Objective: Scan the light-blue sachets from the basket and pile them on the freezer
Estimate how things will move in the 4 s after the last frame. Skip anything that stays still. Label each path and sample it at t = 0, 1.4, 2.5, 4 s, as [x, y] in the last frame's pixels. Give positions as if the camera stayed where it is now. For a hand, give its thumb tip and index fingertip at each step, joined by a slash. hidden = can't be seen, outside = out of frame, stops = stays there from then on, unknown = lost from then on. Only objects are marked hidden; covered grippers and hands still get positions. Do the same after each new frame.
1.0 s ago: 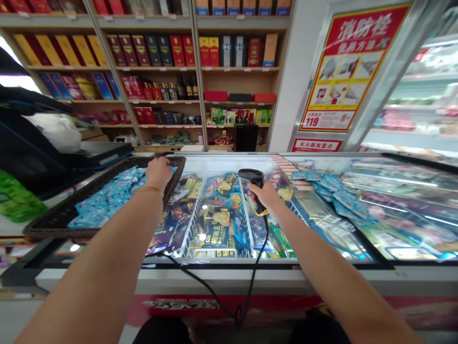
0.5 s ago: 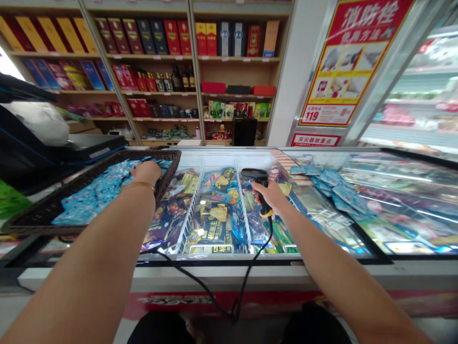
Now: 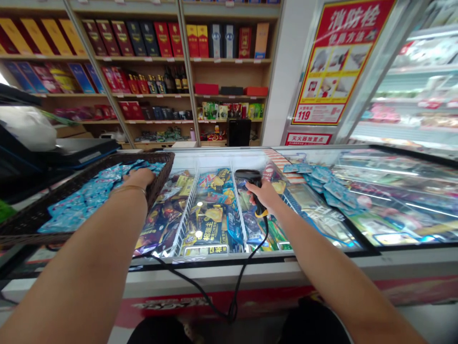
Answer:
black corded barcode scanner: [254, 184] [252, 186] [251, 185] [329, 172]
light-blue sachet: hidden hidden [217, 170] [280, 166]
right hand: [246, 185]/[250, 188] [244, 187]/[249, 188] [241, 189]/[247, 192] [315, 173]/[321, 176]

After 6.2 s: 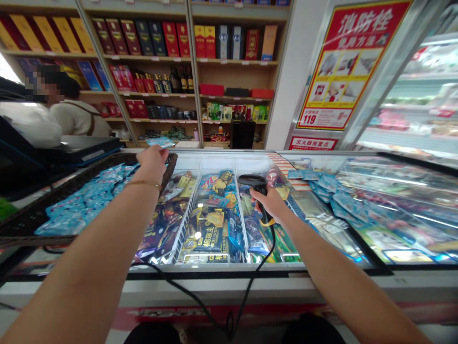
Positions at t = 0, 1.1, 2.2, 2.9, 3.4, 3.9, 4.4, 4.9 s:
black corded barcode scanner: [259, 189] [258, 190] [257, 189] [318, 186] [365, 193] [294, 181] [253, 187] [257, 188]
light-blue sachet: [161, 142] [211, 172] [218, 170] [277, 173] [317, 186] hidden hidden hidden
left hand: [159, 147]/[154, 142] [218, 176]/[214, 176] [219, 175]/[217, 176] [279, 183]/[274, 180] [327, 190]/[321, 187] [234, 166]/[234, 161] unknown
right hand: [247, 191]/[253, 193] [248, 193]/[253, 194] [248, 196]/[253, 198] [304, 187]/[309, 190] [346, 191]/[352, 195] [282, 182]/[288, 185] [244, 190]/[250, 192] [248, 192]/[252, 193]

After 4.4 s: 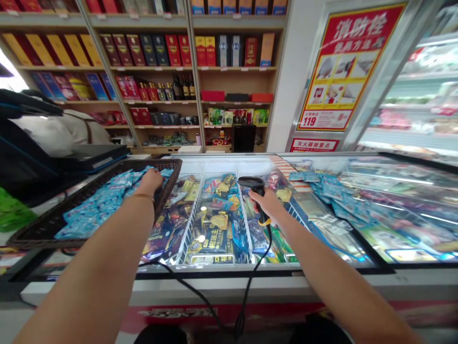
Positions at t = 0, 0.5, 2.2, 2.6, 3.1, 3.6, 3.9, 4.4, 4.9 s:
black corded barcode scanner: [257, 190] [261, 191] [265, 188] [258, 192] [258, 193] [266, 189] [334, 187] [399, 202] [327, 187]
light-blue sachet: hidden hidden [229, 185] [223, 176] [223, 176] [231, 177] [287, 176] [340, 181] hidden
right hand: [248, 193]/[253, 196] [251, 195]/[256, 196] [255, 191]/[260, 194] [250, 198]/[256, 201] [251, 199]/[257, 202] [258, 193]/[264, 195] [319, 190]/[329, 195] [379, 199]/[388, 204] [316, 188]/[320, 191]

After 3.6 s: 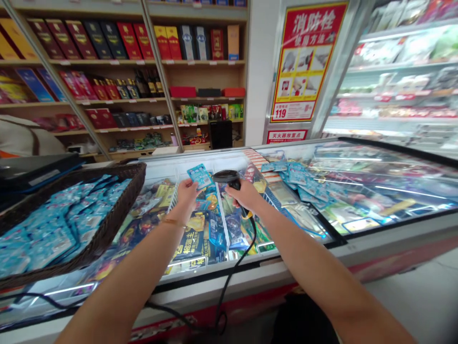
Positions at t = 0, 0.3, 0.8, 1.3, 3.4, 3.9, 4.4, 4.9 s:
black corded barcode scanner: [233, 184] [294, 173] [347, 180] [289, 174] [231, 187] [227, 188] [227, 188] [252, 175]
light-blue sachet: [200, 176] [255, 168] [302, 167] hidden hidden hidden hidden hidden
light-blue sachet: hidden hidden hidden hidden [183, 169] [189, 172] [204, 173] [218, 174]
left hand: [201, 180]/[195, 180] [254, 173]/[248, 172] [305, 172]/[298, 167] [250, 170]/[248, 167] [184, 165]/[175, 166] [191, 176]/[186, 176] unknown
right hand: [226, 189]/[232, 191] [282, 178]/[290, 182] [332, 179]/[339, 183] [280, 176]/[284, 179] [221, 191]/[228, 192] [217, 196]/[224, 196] [219, 196]/[224, 198] [243, 179]/[248, 181]

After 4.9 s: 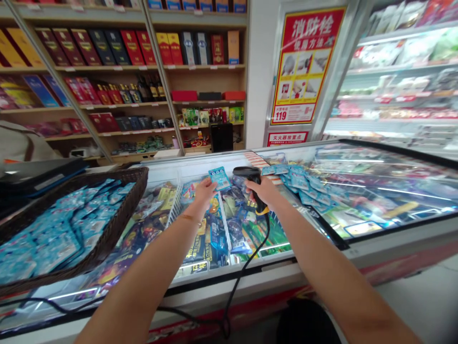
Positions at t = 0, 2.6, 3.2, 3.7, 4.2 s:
black corded barcode scanner: [253, 180] [239, 190] [237, 190] [237, 191] [240, 190]
right hand: [244, 184]/[249, 186] [228, 194]/[235, 197] [228, 197]/[233, 198] [228, 198]/[234, 200] [233, 193]/[238, 195]

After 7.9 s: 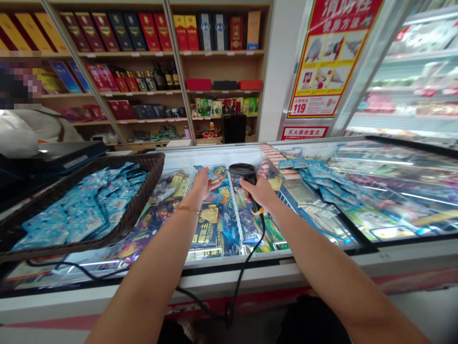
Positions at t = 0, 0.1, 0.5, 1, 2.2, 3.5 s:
black corded barcode scanner: [248, 178] [247, 179] [246, 179] [244, 179] [370, 171] [238, 176]
light-blue sachet: [203, 170] [205, 172] [212, 165] [210, 164] [307, 158] hidden
left hand: [210, 165]/[209, 169] [214, 166]/[209, 170] [211, 167]/[207, 169] [209, 166]/[205, 168] [306, 160]/[300, 162] [148, 175]/[138, 173]
right hand: [240, 182]/[245, 184] [239, 183]/[245, 185] [237, 184]/[243, 186] [235, 187]/[241, 189] [355, 174]/[361, 180] [228, 178]/[234, 181]

